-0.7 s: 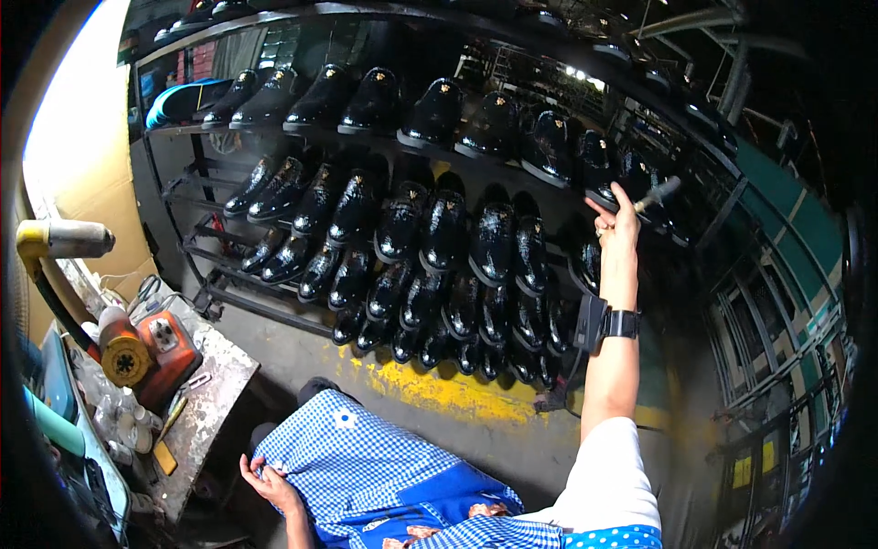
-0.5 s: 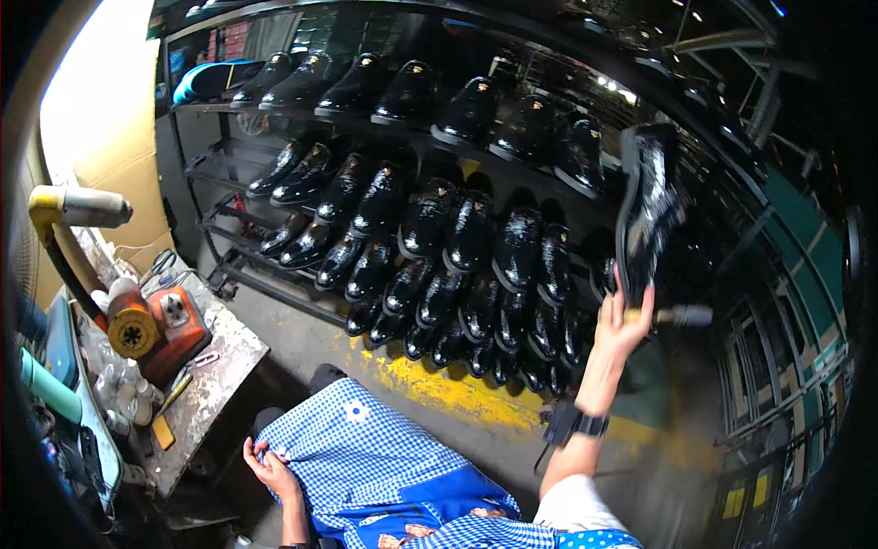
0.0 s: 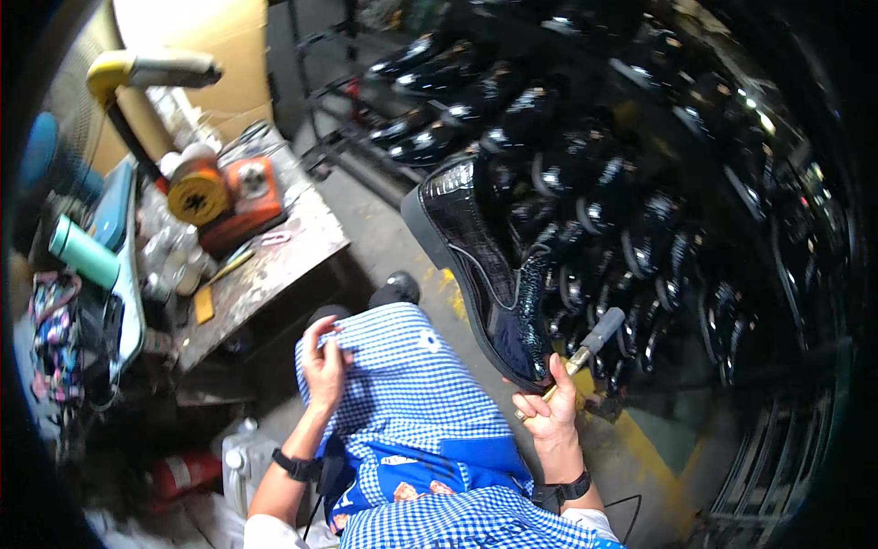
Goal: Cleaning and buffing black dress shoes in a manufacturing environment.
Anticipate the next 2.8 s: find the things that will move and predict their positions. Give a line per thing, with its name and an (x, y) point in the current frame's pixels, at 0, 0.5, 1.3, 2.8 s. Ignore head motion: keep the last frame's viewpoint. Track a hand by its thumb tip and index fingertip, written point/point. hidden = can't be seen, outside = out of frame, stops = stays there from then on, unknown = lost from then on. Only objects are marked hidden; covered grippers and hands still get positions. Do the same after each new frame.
glossy black dress shoe: (487, 268) (407, 297) (415, 353) (785, 215)
slim hand tool with gray end: (586, 350) (524, 331) (531, 340) (801, 242)
left hand: (334, 338)/(332, 318) (343, 302)/(338, 290) (341, 312)/(360, 306) (418, 337)/(429, 335)
right hand: (560, 355)/(525, 359) (482, 353)/(471, 344) (500, 382)/(499, 327) (798, 267)/(791, 272)

